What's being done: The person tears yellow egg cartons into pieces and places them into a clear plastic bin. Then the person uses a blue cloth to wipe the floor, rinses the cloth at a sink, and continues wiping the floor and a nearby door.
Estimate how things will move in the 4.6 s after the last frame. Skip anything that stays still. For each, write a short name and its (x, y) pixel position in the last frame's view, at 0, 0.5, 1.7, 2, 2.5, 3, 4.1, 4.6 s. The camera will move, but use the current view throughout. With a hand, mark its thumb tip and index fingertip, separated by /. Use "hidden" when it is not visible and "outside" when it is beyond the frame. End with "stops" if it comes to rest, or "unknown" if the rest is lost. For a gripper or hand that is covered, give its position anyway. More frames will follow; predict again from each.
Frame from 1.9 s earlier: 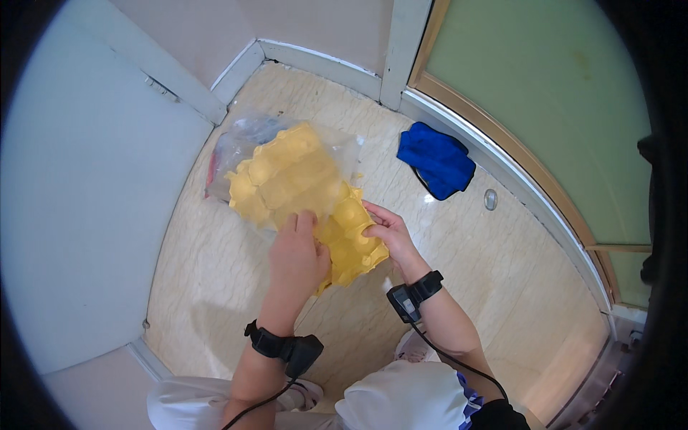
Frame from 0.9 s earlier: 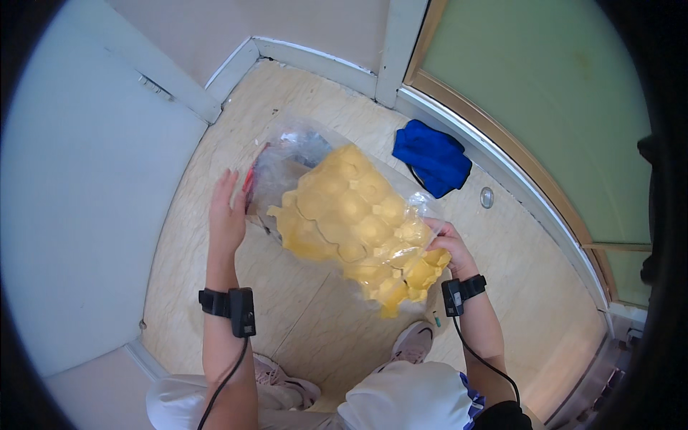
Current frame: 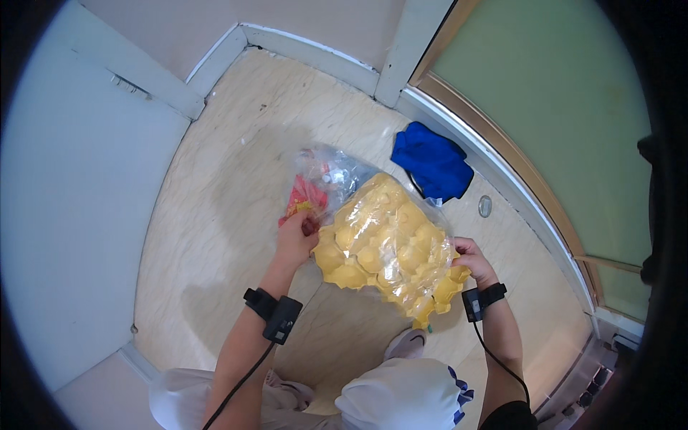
stack of yellow egg carton pieces: (389, 245) (395, 248) (365, 239) (345, 241) (322, 221) (349, 192) (263, 215) (264, 216)
clear plastic bag of trash: (363, 220) (363, 222) (339, 219) (322, 221) (309, 212) (323, 180) (258, 193) (263, 204)
left hand: (318, 230)/(316, 217) (334, 236)/(325, 218) (412, 271)/(412, 236) (395, 261)/(397, 246) (401, 291)/(412, 275) (309, 253)/(309, 245) (327, 235)/(329, 211) (357, 281)/(368, 259)
right hand: (451, 265)/(438, 243) (493, 265)/(466, 239) (435, 289)/(442, 254) (408, 299)/(413, 267) (381, 274)/(387, 253) (390, 246)/(380, 239) (312, 277)/(338, 236) (310, 250)/(320, 216)

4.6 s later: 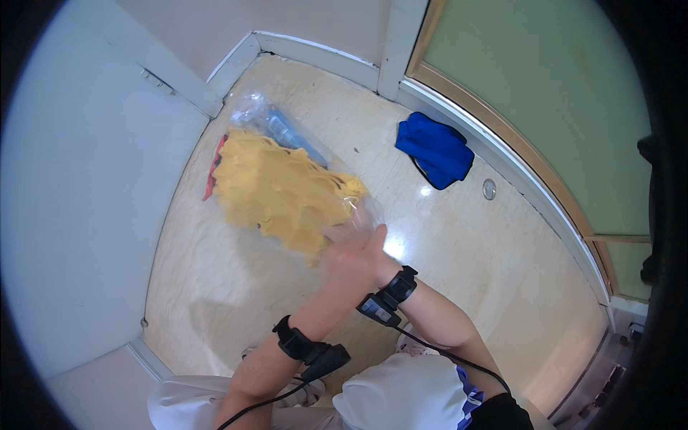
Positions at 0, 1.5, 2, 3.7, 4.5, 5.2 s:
stack of yellow egg carton pieces: (285, 197) (158, 246) (148, 232) (126, 260) (120, 267) (123, 248)
clear plastic bag of trash: (285, 181) (174, 214) (171, 202) (164, 230) (176, 246) (177, 243)
blue cloth: (434, 149) (434, 148) (437, 157) (387, 154) (373, 109) (287, 90)
left hand: (371, 251)/(381, 227) (112, 257)/(113, 266) (128, 263)/(126, 273) (102, 273)/(103, 282) (105, 285)/(107, 294) (106, 285)/(111, 290)
right hand: (327, 228)/(337, 199) (439, 170)/(452, 145) (348, 168)/(339, 159) (389, 168)/(395, 147) (371, 132)/(384, 106) (283, 82)/(286, 66)

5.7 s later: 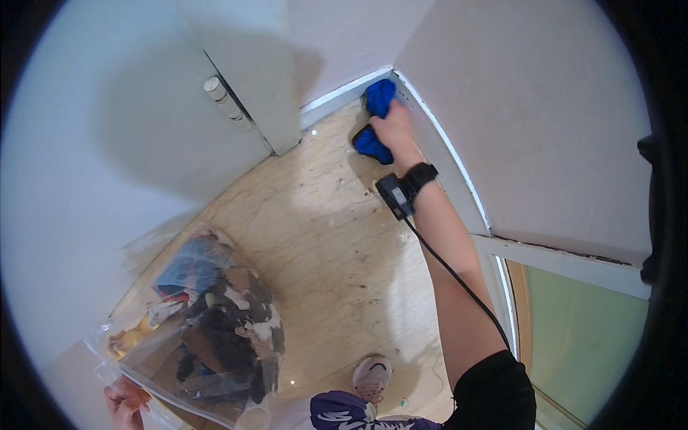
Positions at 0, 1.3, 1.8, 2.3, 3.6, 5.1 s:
stack of yellow egg carton pieces: (129, 336) (130, 341) (131, 376) (115, 361) (140, 358) (169, 377)
clear plastic bag of trash: (199, 333) (200, 342) (194, 346) (190, 346) (193, 347) (181, 377)
blue cloth: (375, 118) (327, 199) (312, 255) (352, 204) (374, 314) outside
left hand: (133, 402)/(139, 400) (134, 399)/(136, 403) (129, 401)/(135, 406) (113, 392)/(125, 402) (121, 389)/(134, 397) (155, 384)/(167, 393)
right hand: (373, 118)/(386, 104) (342, 186)/(314, 186) (331, 241)/(303, 240) (368, 217)/(344, 203) (382, 318)/(395, 292) outside

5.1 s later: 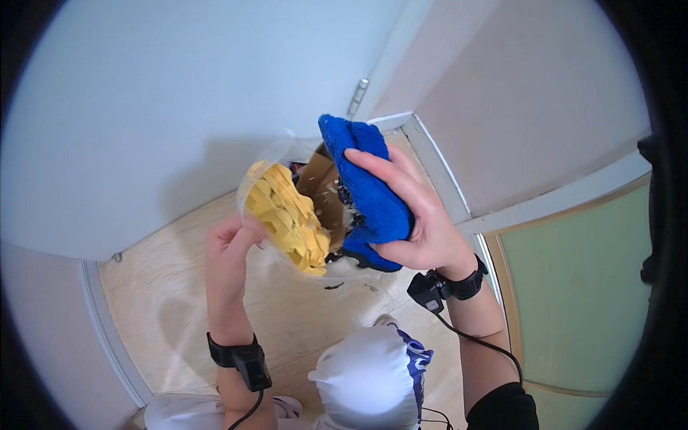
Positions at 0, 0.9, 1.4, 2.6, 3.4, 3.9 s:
stack of yellow egg carton pieces: (286, 217) (280, 222) (156, 235) (162, 232) (229, 230) (236, 233)
clear plastic bag of trash: (306, 210) (314, 212) (223, 251) (226, 252) (266, 239) (270, 236)
blue cloth: (368, 193) (441, 172) (437, 241) (389, 270) (345, 297) (357, 296)
left hand: (255, 234)/(262, 245) (235, 238)/(244, 248) (135, 261)/(142, 275) (143, 253)/(148, 272) (176, 240)/(182, 262) (180, 238)/(187, 260)
right hand: (386, 243)/(360, 161) (454, 188)/(467, 142) (428, 235)/(448, 228) (397, 282)/(388, 262) (343, 305)/(319, 291) (351, 309)/(343, 305)

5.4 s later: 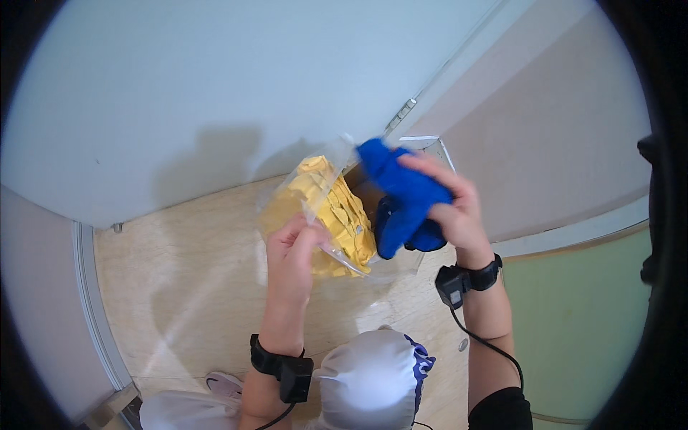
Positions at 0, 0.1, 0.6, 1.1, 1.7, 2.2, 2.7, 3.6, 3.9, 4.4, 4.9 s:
stack of yellow egg carton pieces: (323, 213) (320, 210) (319, 205) (321, 205) (329, 198) (408, 194) (456, 141) (425, 148) (426, 149) (443, 151) (438, 160)
clear plastic bag of trash: (333, 213) (331, 213) (336, 207) (336, 207) (355, 196) (391, 200) (453, 145) (435, 156) (434, 162) (450, 157) (444, 165)
blue cloth: (406, 199) (396, 211) (437, 183) (450, 185) (432, 276) (432, 285) stops
left hand: (317, 235)/(321, 247) (318, 236)/(322, 248) (317, 225)/(325, 237) (320, 225)/(327, 238) (266, 199)/(267, 224) (373, 180)/(369, 200) (451, 120)/(451, 129) (426, 162)/(415, 163) (425, 167)/(414, 164) (435, 173)/(422, 168) (425, 188)/(419, 185)
right hand: (434, 213)/(408, 161) (427, 213)/(397, 171) (460, 189)/(461, 156) (472, 192)/(478, 168) (440, 277)/(439, 267) (415, 239)/(401, 224) (489, 183)/(485, 168) (425, 197)/(418, 198) (422, 199)/(409, 202) (477, 203)/(481, 202) (468, 222)/(472, 219)

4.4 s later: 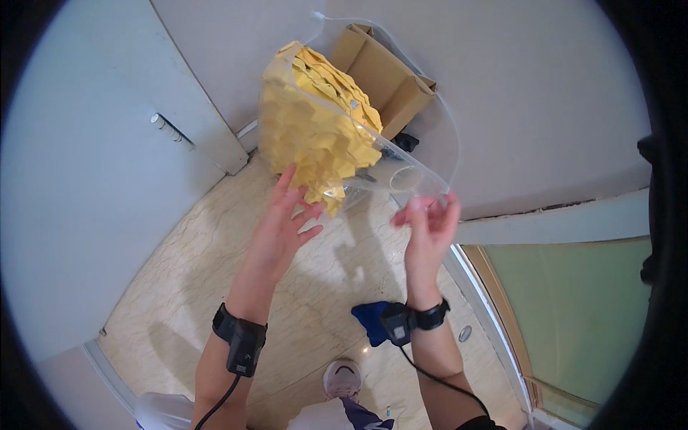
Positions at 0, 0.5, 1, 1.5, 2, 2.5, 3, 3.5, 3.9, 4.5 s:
stack of yellow egg carton pieces: (317, 124) (314, 147) stops
clear plastic bag of trash: (355, 116) (349, 135) stops
blue cloth: (373, 321) (373, 321) (375, 319) (383, 292) (270, 219) (289, 302) (280, 221) (308, 298) (305, 313) (282, 227)
left hand: (293, 188)/(295, 169) (281, 224)/(295, 205) (207, 280)/(230, 262) (190, 320)/(204, 306) (190, 335)/(203, 322) (178, 326)/(190, 314) (179, 330)/(190, 318) (178, 326)/(187, 315) (179, 328)/(186, 318) (183, 330)/(190, 319)
right hand: (417, 194)/(430, 182) (419, 219)/(426, 211) (373, 334)/(377, 312) (378, 301)/(390, 278) (284, 244)/(270, 213) (310, 306)/(288, 301) (291, 236)/(291, 203) (315, 294)/(314, 280) (320, 333)/(307, 304) (294, 232)/(293, 216)

